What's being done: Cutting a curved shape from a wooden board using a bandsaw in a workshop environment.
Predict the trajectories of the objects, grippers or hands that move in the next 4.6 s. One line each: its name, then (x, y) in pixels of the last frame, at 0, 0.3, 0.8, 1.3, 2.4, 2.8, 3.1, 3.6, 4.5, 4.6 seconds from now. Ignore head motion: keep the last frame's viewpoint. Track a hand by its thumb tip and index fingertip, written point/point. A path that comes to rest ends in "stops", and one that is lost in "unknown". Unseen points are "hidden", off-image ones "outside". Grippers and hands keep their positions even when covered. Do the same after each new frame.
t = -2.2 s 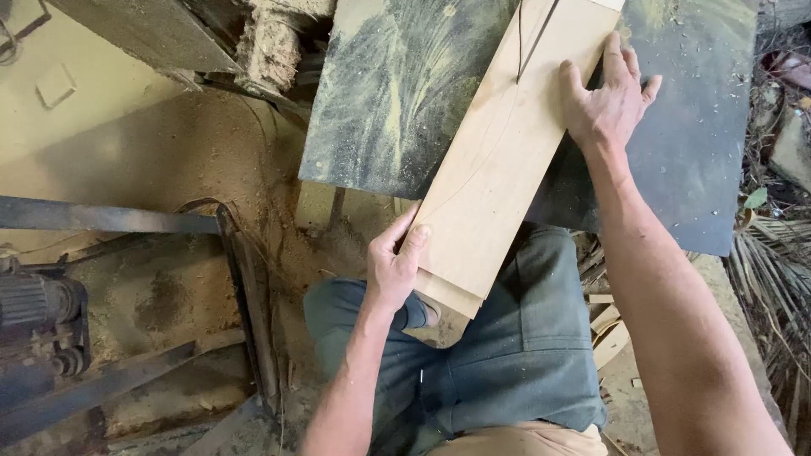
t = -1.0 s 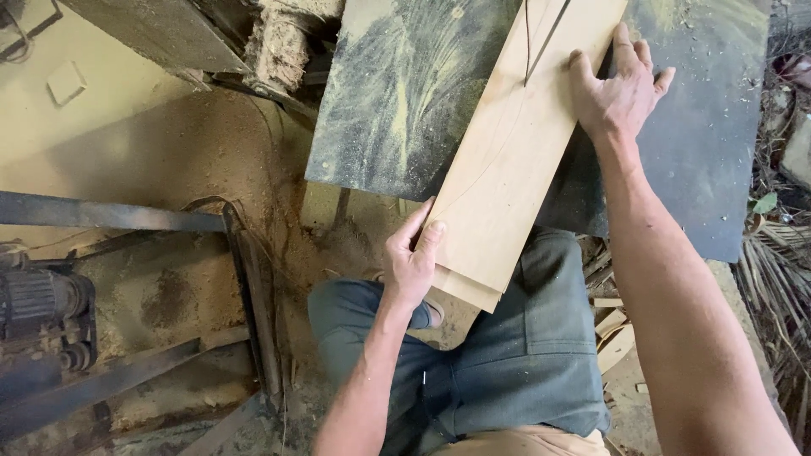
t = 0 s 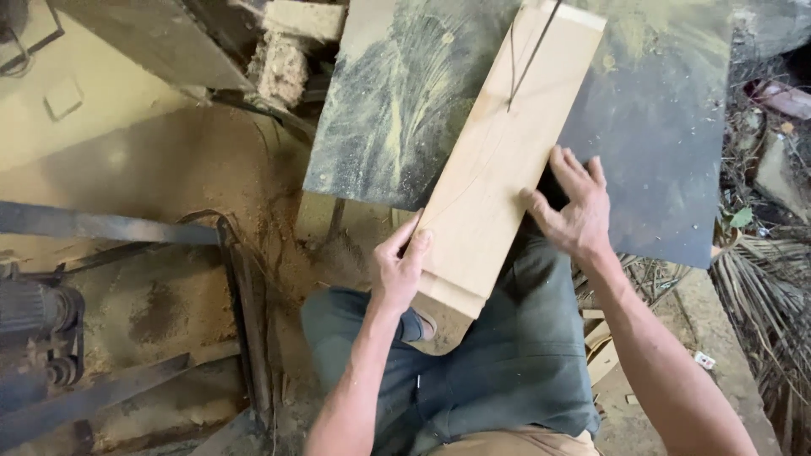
left hand: (430, 233)/(427, 213) (430, 226)/(425, 206) (431, 224)/(427, 205) (438, 227)/(433, 207) (447, 223)/(439, 205) (449, 221)/(441, 202) (450, 218)/(441, 199) stops
right hand: (524, 194)/(554, 148) (518, 197)/(550, 154) (525, 191)/(552, 149) (529, 185)/(555, 146) (534, 176)/(556, 138) (537, 171)/(557, 133) (538, 169)/(557, 131) (540, 166)/(559, 128) (538, 159)/(559, 123) (540, 159)/(560, 124)

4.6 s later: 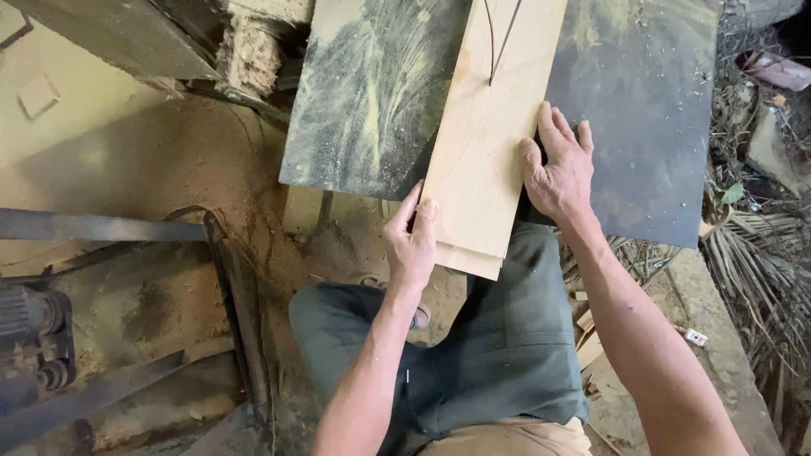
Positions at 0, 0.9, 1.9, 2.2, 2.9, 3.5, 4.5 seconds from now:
left hand: (433, 200)/(424, 182) (440, 197)/(429, 177) (450, 197)/(435, 177) (450, 198)/(437, 179) (487, 261)/(450, 198) (475, 260)/(454, 194) (474, 254)/(452, 187)
right hand: (524, 141)/(544, 103) (530, 132)/(547, 93) (533, 123)/(548, 85) (539, 118)/(548, 83) (501, 181)/(534, 111) (482, 247)/(514, 150) (475, 242)/(510, 149)

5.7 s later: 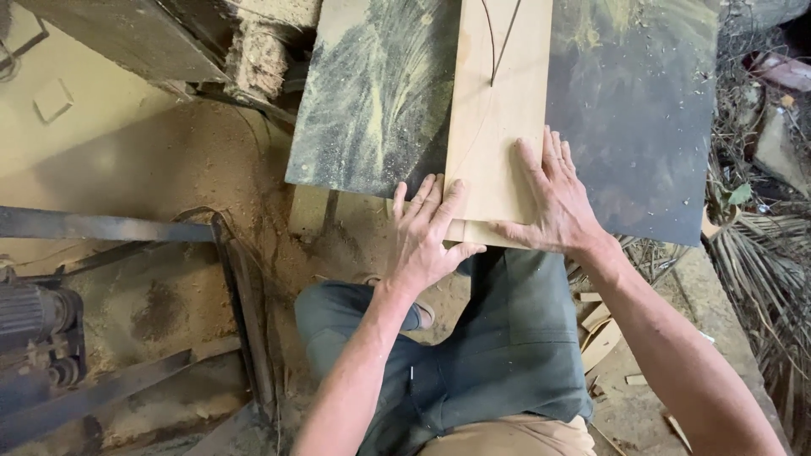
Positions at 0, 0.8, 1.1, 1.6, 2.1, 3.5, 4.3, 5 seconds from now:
pale wooden board with curved cut: (498, 109) (500, 106) (500, 105) (501, 101) (502, 97) (504, 88) (504, 85) (505, 80)
left hand: (488, 249)/(460, 184) (493, 241)/(463, 178) (495, 239)/(465, 176) (497, 235)/(467, 171) (501, 232)/(469, 168) (510, 220)/(476, 158) (515, 212)/(481, 153) (513, 204)/(484, 148)
right hand: (491, 236)/(518, 141) (499, 229)/(521, 134) (499, 227)/(522, 132) (505, 223)/(526, 128) (506, 220)/(527, 123) (513, 206)/(528, 110) (521, 197)/(531, 102) (521, 192)/(533, 97)

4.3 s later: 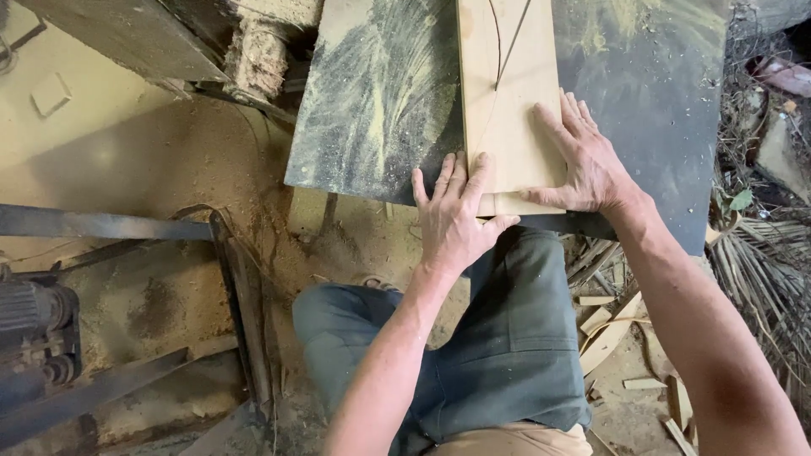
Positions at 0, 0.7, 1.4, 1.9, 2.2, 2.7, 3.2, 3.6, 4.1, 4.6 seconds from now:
pale wooden board with curved cut: (509, 89) (510, 83) (512, 81) (513, 79) (513, 77) (513, 75) (515, 71) (514, 68) (515, 68) (513, 52)
left hand: (518, 218)/(485, 157) (516, 210)/(488, 152) (517, 205)/(490, 151) (519, 201)/(492, 148) (521, 197)/(493, 148) (523, 193)/(498, 146) (526, 188)/(501, 142) (522, 182)/(502, 141) (525, 174)/(506, 140) (442, 90)/(446, 69)
right hand: (524, 202)/(537, 107) (525, 198)/(538, 101) (526, 187)/(543, 103) (528, 183)/(547, 105) (530, 179)/(549, 104) (541, 169)/(558, 97) (544, 163)/(561, 93) (549, 156)/(563, 90) (549, 150)/(565, 87) (496, 188)/(554, 93)

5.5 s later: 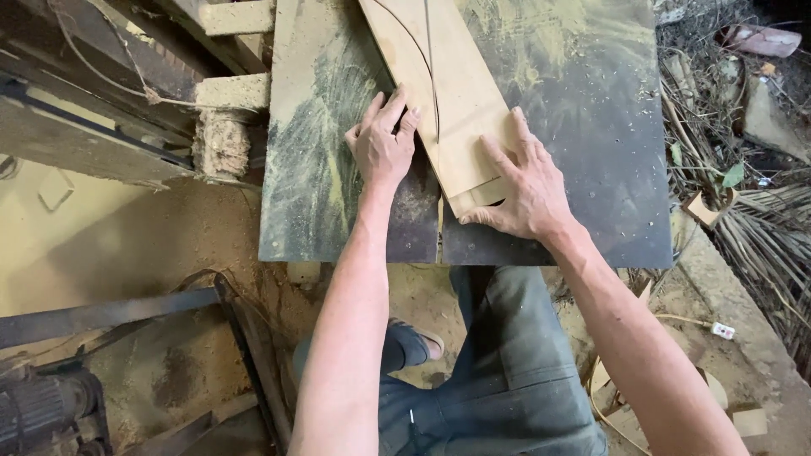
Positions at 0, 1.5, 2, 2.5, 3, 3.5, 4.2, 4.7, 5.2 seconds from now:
pale wooden board with curved cut: (442, 86) (447, 81) (445, 77) (445, 73) (446, 66) (448, 60) (453, 58) (471, 14) outside
curved wooden offcut: hidden hidden hidden hidden hidden hidden (422, 41) (433, 19) (417, 5)
left hand: (418, 108)/(405, 88) (415, 101)/(403, 81) (410, 99)/(404, 80) (411, 93)/(403, 82) (412, 95)/(404, 74) (422, 83)/(409, 67) (426, 76)/(416, 60) (423, 54)/(420, 41) (405, 77)/(397, 62)
right hand: (461, 227)/(484, 140) (461, 210)/(481, 130) (455, 215)/(480, 132) (455, 212)/(480, 128) (455, 208)/(480, 124) (452, 205)/(481, 125) (446, 200)/(482, 121) (447, 165)/(484, 88) (480, 68)/(528, 30)

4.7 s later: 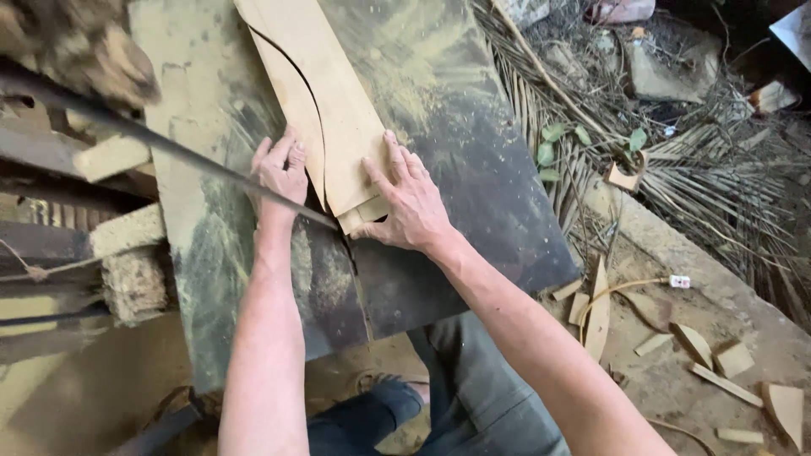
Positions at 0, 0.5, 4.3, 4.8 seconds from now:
pale wooden board with curved cut: (326, 101) (345, 38) outside hidden
curved wooden offcut: (297, 111) (278, 103) hidden hidden
left hand: (298, 145)/(293, 132) (290, 168)/(279, 156) outside outside
right hand: (351, 240)/(361, 161) (350, 145)/(384, 97) unknown

